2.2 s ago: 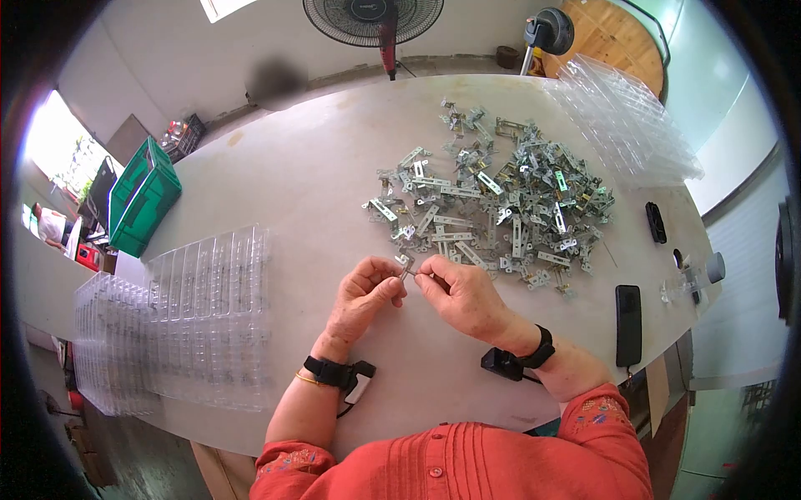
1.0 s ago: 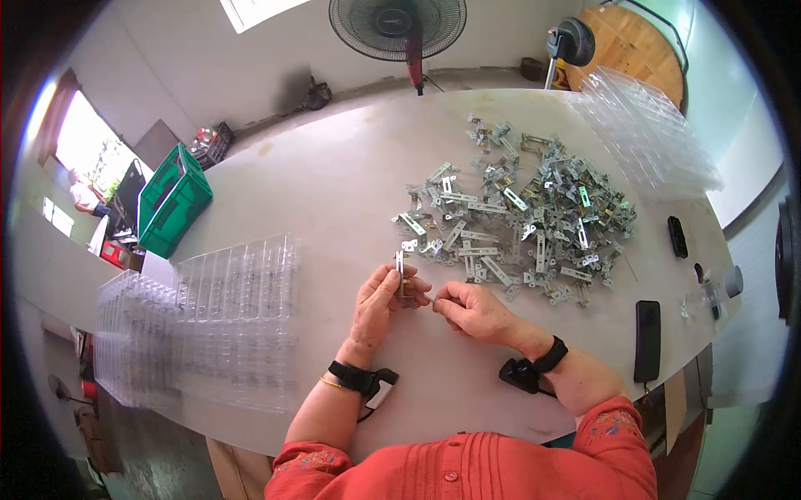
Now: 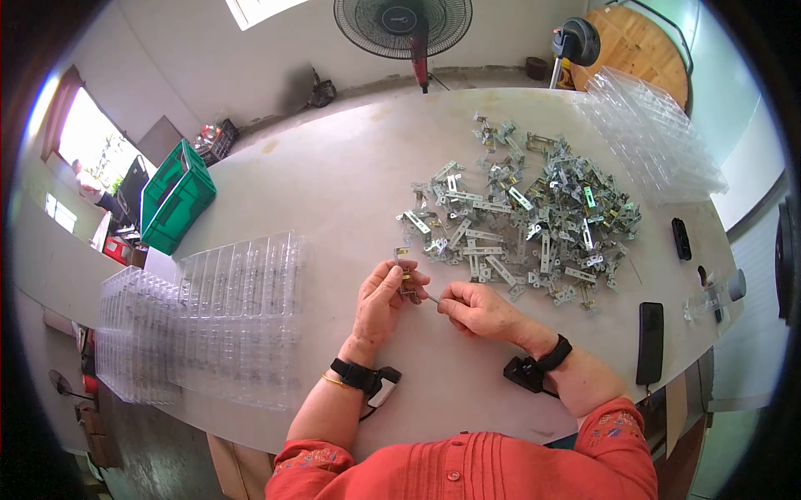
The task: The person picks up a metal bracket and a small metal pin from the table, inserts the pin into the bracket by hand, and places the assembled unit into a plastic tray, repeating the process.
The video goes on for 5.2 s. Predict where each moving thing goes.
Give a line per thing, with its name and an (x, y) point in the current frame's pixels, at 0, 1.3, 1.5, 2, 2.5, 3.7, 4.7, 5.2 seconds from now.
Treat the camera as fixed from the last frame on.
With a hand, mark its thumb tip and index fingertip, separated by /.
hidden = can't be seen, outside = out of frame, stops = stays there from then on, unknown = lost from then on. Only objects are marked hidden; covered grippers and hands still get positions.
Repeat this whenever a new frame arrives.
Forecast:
metal bracket: (404, 274) (402, 267) (404, 273) (406, 272) (406, 274) (175, 341) hidden hidden
left hand: (392, 267)/(413, 264) (391, 264)/(403, 265) (397, 264)/(405, 267) (400, 282)/(391, 277) (391, 294)/(383, 288) (175, 349)/(171, 351) (191, 303)/(185, 306) (437, 223)/(411, 219)

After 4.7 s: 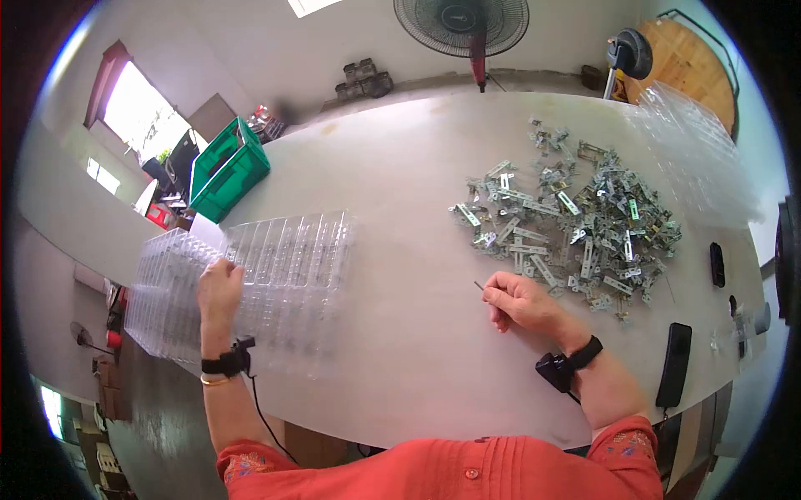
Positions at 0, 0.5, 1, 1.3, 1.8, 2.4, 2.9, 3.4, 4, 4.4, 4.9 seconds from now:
thin metal pin: (479, 286) (480, 290) (479, 291) (479, 291) (478, 292) (489, 272) stops
metal bracket: (468, 215) (467, 209) (460, 212) (450, 217) (457, 217) (444, 252) (454, 257) (452, 251) (456, 254) (448, 247) (444, 257)
metal bracket: hidden hidden hidden (466, 202) (481, 210) (476, 244) (484, 256) stops
left hand: (237, 267)/(230, 270) (488, 217)/(463, 211) (471, 218)/(457, 228) (452, 221)/(445, 235) (460, 229)/(450, 230) (444, 265)/(438, 265) (458, 272)/(450, 270) (458, 265)/(450, 265) (461, 265)/(454, 264) (455, 262)/(445, 264) (445, 255)/(443, 260)
right hand: (488, 293)/(488, 301) (489, 294)/(489, 305) (487, 297)/(487, 307) (487, 297)/(487, 307) (487, 297)/(487, 307) (498, 274)/(495, 270) (497, 276)/(499, 274) (493, 286)/(496, 281) stops

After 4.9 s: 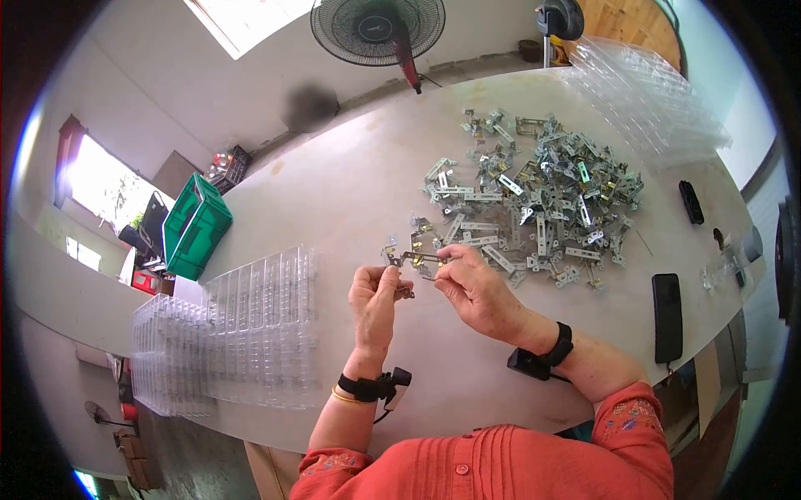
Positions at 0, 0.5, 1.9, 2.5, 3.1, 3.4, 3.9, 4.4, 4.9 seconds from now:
thin metal pin: (428, 279) (455, 253) (434, 273) (431, 278) (444, 263) (433, 273) stops
metal bracket: (397, 269) (408, 273) (415, 285) (425, 291) (410, 296) (406, 297) (410, 293) (418, 291) (427, 294)
metal bracket: (427, 257) (450, 235) stops
left hand: (391, 268)/(392, 273) (399, 273)/(407, 275) (407, 280)/(416, 290) (419, 287)/(428, 299) (405, 281)/(419, 296) (398, 278)/(414, 292) (400, 279)/(416, 295) (406, 282)/(420, 298) (415, 289)/(427, 306)
right hand: (440, 285)/(444, 280) (462, 256)/(465, 252) (447, 278)/(452, 278) (443, 283)/(444, 280) (450, 268)/(451, 265) (444, 278)/(446, 278) (445, 280)/(448, 277) (445, 279)/(449, 282) (448, 271)/(442, 281)

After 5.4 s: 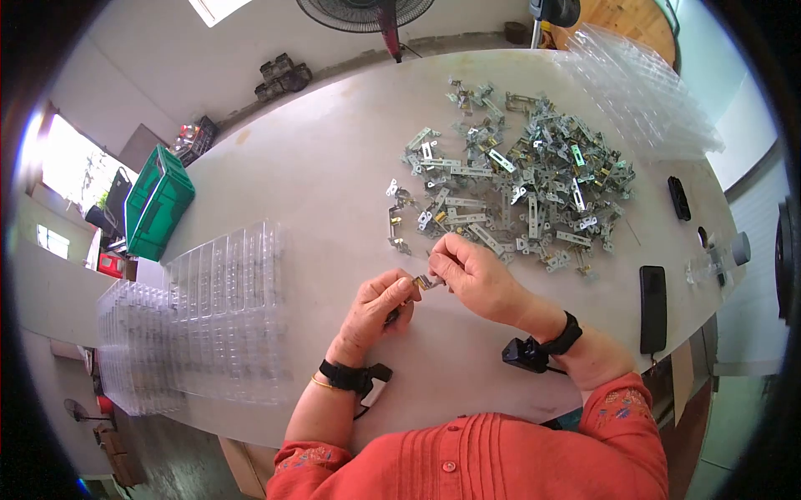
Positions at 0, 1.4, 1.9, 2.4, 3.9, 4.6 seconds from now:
thin metal pin: (429, 256) (442, 230) (427, 247) (413, 262) stops
metal bracket: (416, 286) (411, 253) (398, 274) (398, 280) (392, 282) (406, 288)
left hand: (405, 277)/(416, 298) (369, 259)/(407, 250) (369, 259)/(394, 260) (387, 262)/(404, 273) (377, 260)/(397, 275) (396, 270)/(413, 283)
right hand: (432, 259)/(435, 267) (450, 228)/(452, 233) (435, 250)/(439, 247) (427, 269)/(426, 261) (430, 265)/(433, 263) (433, 262)/(435, 260)

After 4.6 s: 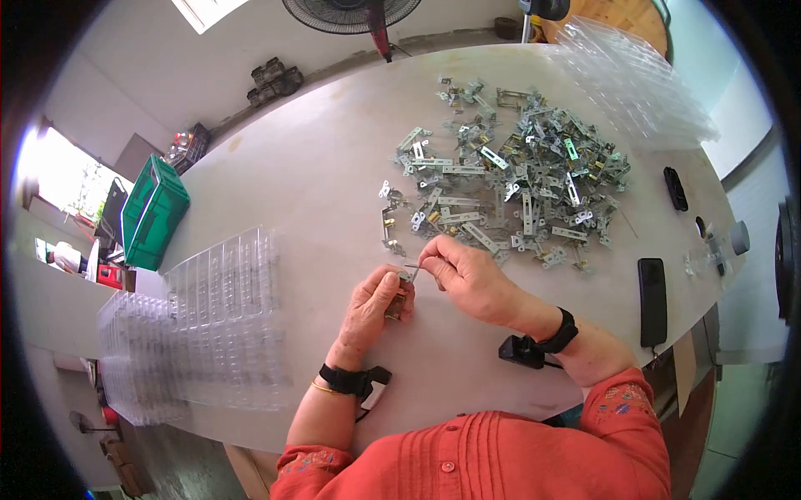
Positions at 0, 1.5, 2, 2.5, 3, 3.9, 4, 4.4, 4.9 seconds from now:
thin metal pin: (412, 265) (419, 266) (425, 237) (406, 273) (411, 285) (409, 304) stops
metal bracket: (400, 290) (404, 286) (403, 277) (401, 271) (408, 271) (373, 274) (368, 274) (358, 281) (352, 271)
left hand: (390, 272)/(408, 284) (386, 270)/(408, 277) (395, 279)/(414, 269) (399, 282)/(399, 256) (410, 288)/(403, 262) (371, 288)/(366, 285) (368, 290)/(361, 287) (357, 282)/(345, 285) (347, 277)/(337, 283)
right hand: (427, 263)/(429, 261) (424, 263)/(427, 265) (438, 242)/(436, 235) (422, 279)/(421, 273) (424, 280)/(428, 277) (419, 304)/(425, 307) stops

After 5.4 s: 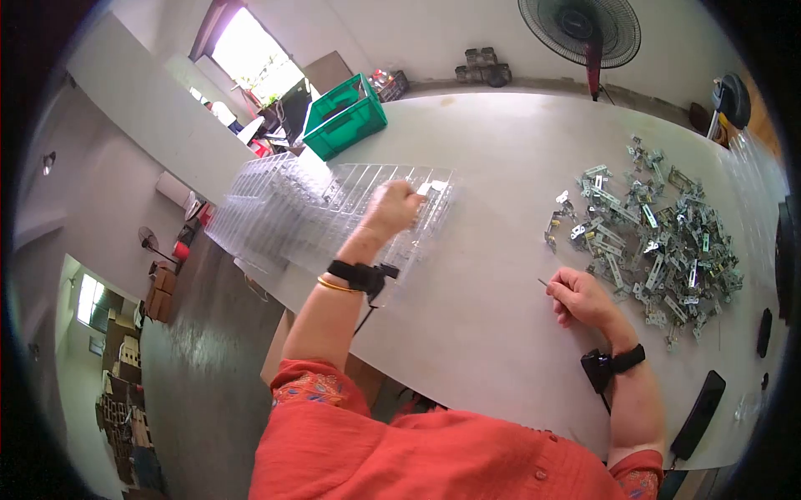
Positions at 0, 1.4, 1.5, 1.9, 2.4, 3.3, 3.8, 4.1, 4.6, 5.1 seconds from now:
thin metal pin: (543, 282) (540, 279) (541, 281) (539, 279) (541, 281) (538, 288) (519, 329) (521, 332) (547, 279) (554, 244)
metal bracket: (428, 191) (342, 184) hidden hidden hidden hidden hidden hidden hidden hidden
metal bracket: (554, 222) (554, 222) (554, 222) (554, 222) (554, 222) (549, 239) (553, 270) (552, 267) (536, 253) (536, 254)
left hand: (422, 195)/(412, 202) (337, 186)/(331, 184) (337, 189)/(332, 190) (360, 154)/(353, 156) (558, 206)/(541, 203) (553, 232)/(549, 234) (550, 265)/(549, 262) (553, 267)/(552, 262) (531, 252)/(550, 249) (537, 236)/(545, 245)
right hand: (551, 285)/(552, 295) (546, 280)/(548, 291) (546, 282)/(549, 294) (546, 282)/(547, 295) (548, 287)/(548, 297) (546, 293)/(548, 301) (529, 332)/(533, 341) (528, 337)/(530, 342) (548, 287)/(546, 294) (558, 253)/(559, 258)

